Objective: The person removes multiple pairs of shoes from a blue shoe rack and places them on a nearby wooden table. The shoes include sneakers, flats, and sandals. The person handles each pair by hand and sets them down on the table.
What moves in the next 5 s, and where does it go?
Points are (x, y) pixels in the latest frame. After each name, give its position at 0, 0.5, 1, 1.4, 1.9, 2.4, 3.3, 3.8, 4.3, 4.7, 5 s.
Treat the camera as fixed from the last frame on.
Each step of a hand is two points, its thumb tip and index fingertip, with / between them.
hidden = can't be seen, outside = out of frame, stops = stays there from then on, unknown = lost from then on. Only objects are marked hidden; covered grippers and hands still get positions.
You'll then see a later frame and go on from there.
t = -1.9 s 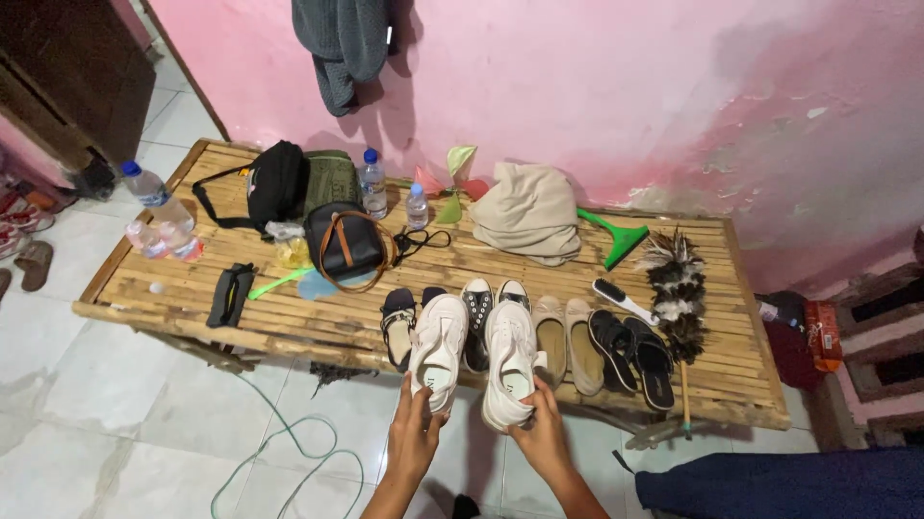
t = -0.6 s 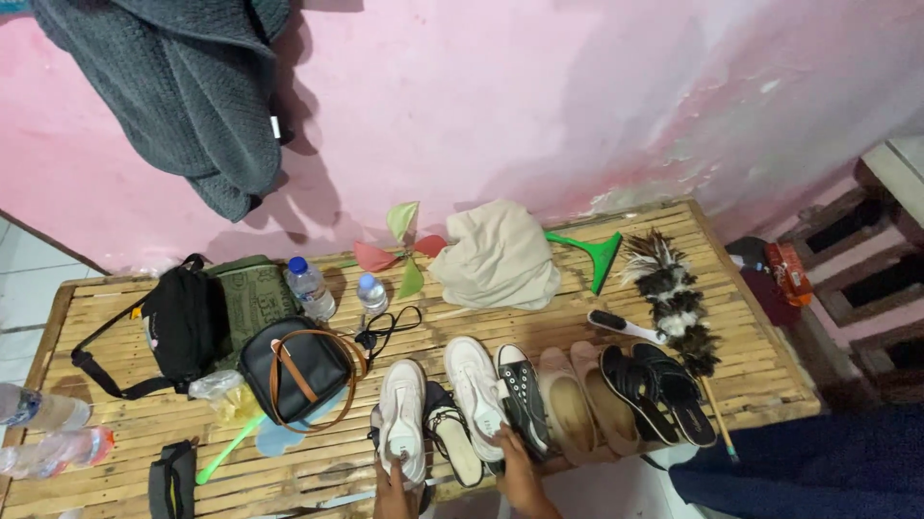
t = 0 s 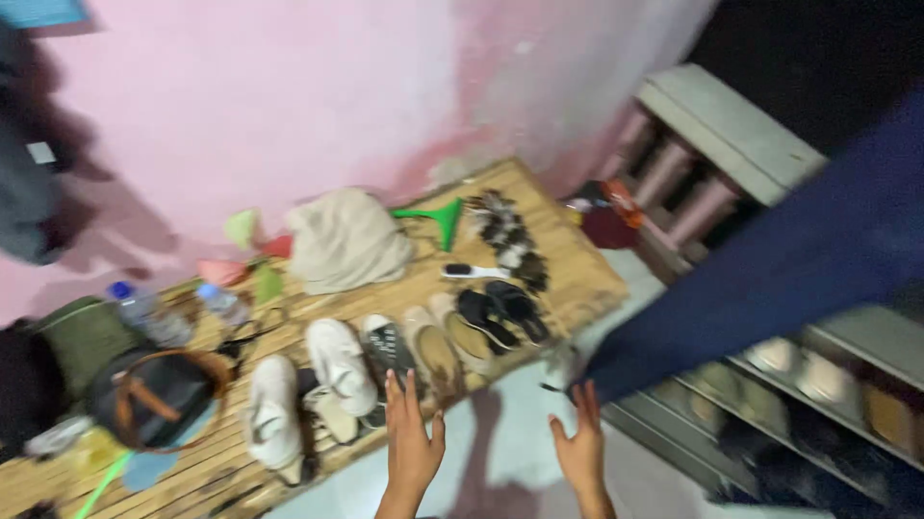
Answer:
white canvas sneaker: hidden outside outside outside outside outside outside outside outside outside (568, 492)
white canvas sneaker: hidden outside outside outside outside outside outside outside outside outside (628, 462)
left hand: (438, 413)/(406, 370) (726, 516)/(735, 449) outside outside outside outside outside outside outside outside outside
right hand: (552, 418)/(577, 386) outside outside outside outside outside outside outside outside outside outside/(676, 489)

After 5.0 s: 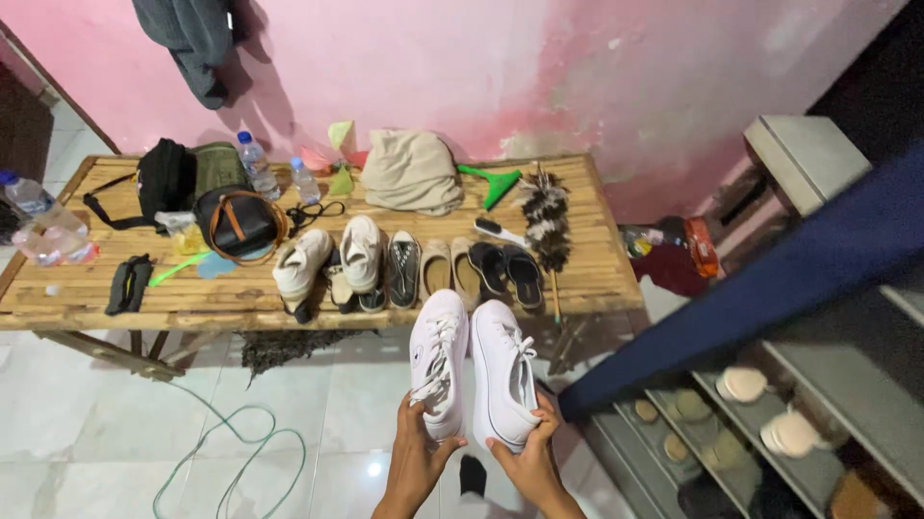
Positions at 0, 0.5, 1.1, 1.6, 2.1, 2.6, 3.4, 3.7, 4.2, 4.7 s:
white canvas sneaker: (439, 360) (441, 303) (411, 253) (413, 236) (416, 250) (417, 235) stops
white canvas sneaker: (502, 372) (495, 307) (472, 262) (452, 256) (451, 256) (456, 248) stops
left hand: (463, 439)/(426, 398) (466, 357)/(431, 328) (435, 295)/(409, 273) (431, 273)/(409, 250) (424, 298)/(418, 271) (464, 276)/(457, 242) (604, 400)/(627, 358) (606, 420)/(639, 386) (659, 429)/(688, 389) (704, 410)/(715, 363)
right hand: (493, 438)/(532, 410) (492, 361)/(520, 331) (469, 311)/(488, 284) (449, 297)/(465, 266) (450, 297)/(459, 271) (523, 319)/(549, 296) (678, 495)/(716, 498) (669, 512)/(705, 518) (714, 473)/(750, 468) (730, 421)/(783, 423)

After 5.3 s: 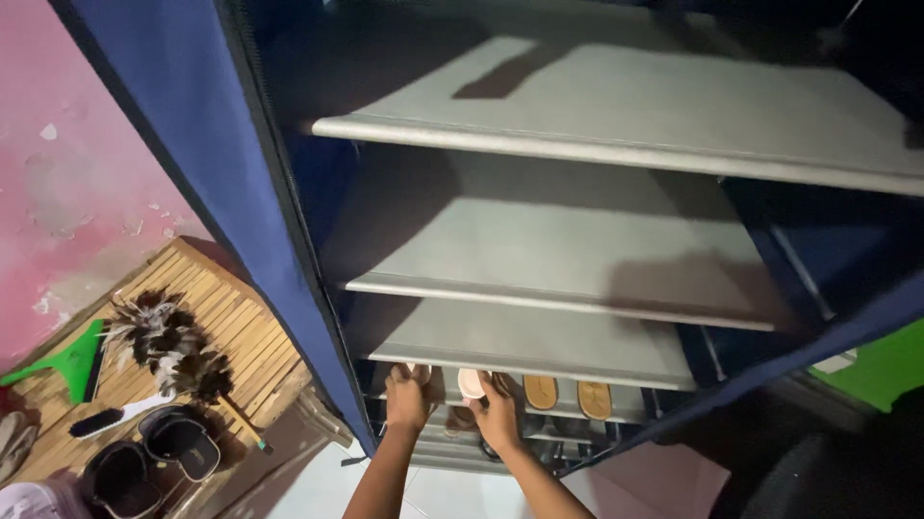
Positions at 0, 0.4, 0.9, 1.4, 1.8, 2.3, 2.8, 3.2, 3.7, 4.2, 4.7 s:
cream strappy sandal: (420, 376) (432, 418) outside outside outside outside outside outside outside outside outside
cream strappy sandal: (472, 383) (509, 433) outside outside outside outside outside outside outside outside outside
left hand: (432, 404)/(421, 359) (443, 458)/(438, 420) outside outside outside outside outside outside outside outside outside
right hand: (467, 397)/(477, 364) (502, 482)/(511, 445) outside outside outside outside outside outside outside outside outside

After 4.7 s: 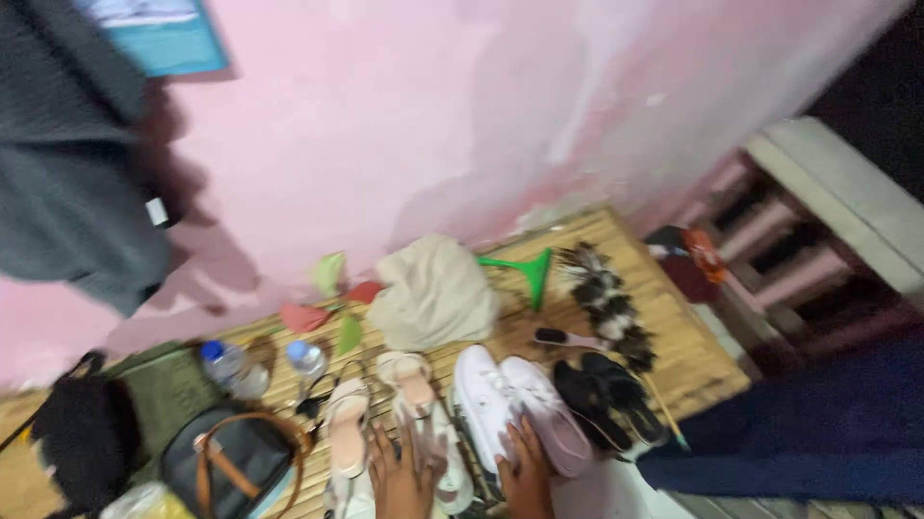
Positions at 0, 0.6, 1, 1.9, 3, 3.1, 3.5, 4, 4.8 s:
left hand: (432, 468)/(402, 418) outside/(711, 508) outside outside outside outside outside outside outside
right hand: (498, 455)/(508, 423) outside outside outside outside outside outside outside outside

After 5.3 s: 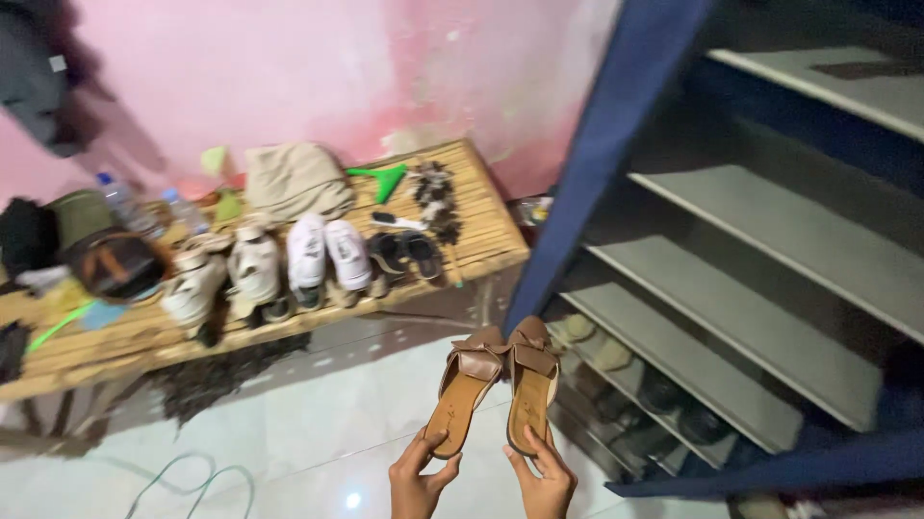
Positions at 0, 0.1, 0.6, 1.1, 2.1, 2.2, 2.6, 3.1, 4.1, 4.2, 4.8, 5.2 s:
brown mule with bow: (462, 392) (432, 395) (334, 378) (299, 312) (173, 258) (179, 257) (197, 253) stops
brown mule with bow: (530, 386) (500, 385) (399, 355) (356, 291) (243, 247) (250, 244) stops
left hand: (457, 455)/(442, 431) (427, 461)/(411, 439) (346, 438)/(328, 425) (322, 357)/(305, 351) (193, 293)/(181, 290) (197, 291)/(188, 287) (216, 296)/(204, 290) (224, 303)/(204, 286) (460, 390)/(470, 346) (469, 399)/(481, 354) (536, 393)/(549, 354) (551, 372)/(558, 336)
right hand: (510, 451)/(529, 427) (481, 451)/(497, 425) (395, 414)/(406, 388) (363, 341)/(368, 320) (245, 292)/(248, 273) (252, 287)/(254, 271) (267, 286)/(262, 269) (262, 286)/(274, 257) (531, 454)/(570, 450) (541, 469)/(580, 468) (583, 437)/(615, 433) (588, 410)/(615, 402)

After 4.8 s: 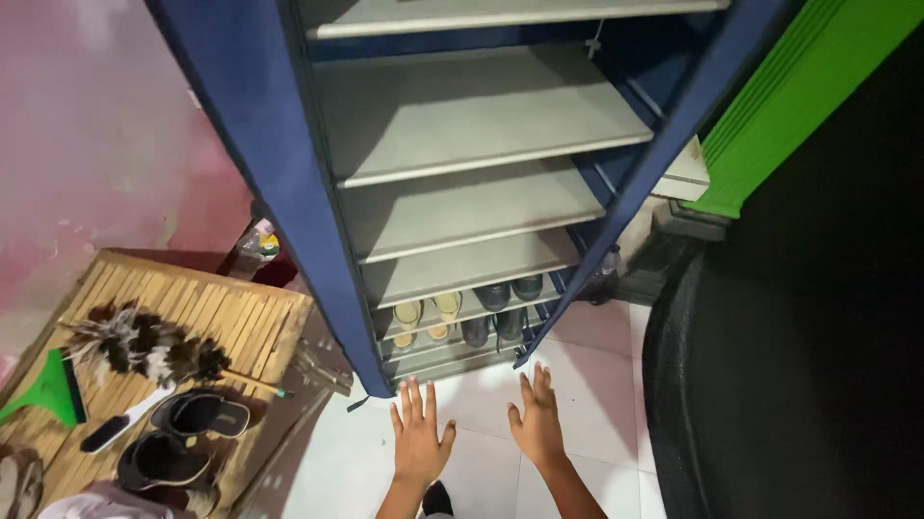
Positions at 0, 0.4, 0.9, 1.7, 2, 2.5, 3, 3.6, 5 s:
beige pointed flat: (407, 310) (407, 310) (407, 310) (407, 310) (407, 310) (425, 314) (456, 333) (410, 460) outside
beige pointed flat: (448, 303) (448, 303) (448, 303) (448, 303) (448, 303) (472, 301) (499, 315) (447, 389) (193, 414)
left hand: (452, 424)/(427, 383) (441, 390)/(415, 356) (478, 405)/(444, 381) (486, 385)/(454, 360) (461, 342)/(430, 323) (441, 322)/(424, 304) (476, 366)/(464, 349) (426, 472)/(418, 466) outside
right hand: (511, 405)/(524, 375) (492, 380)/(499, 350) (528, 378)/(525, 348) (504, 368)/(495, 342) (488, 328)/(483, 299) (466, 310)/(475, 290) (501, 341)/(508, 326) (472, 420)/(476, 399) (206, 433)/(216, 410)

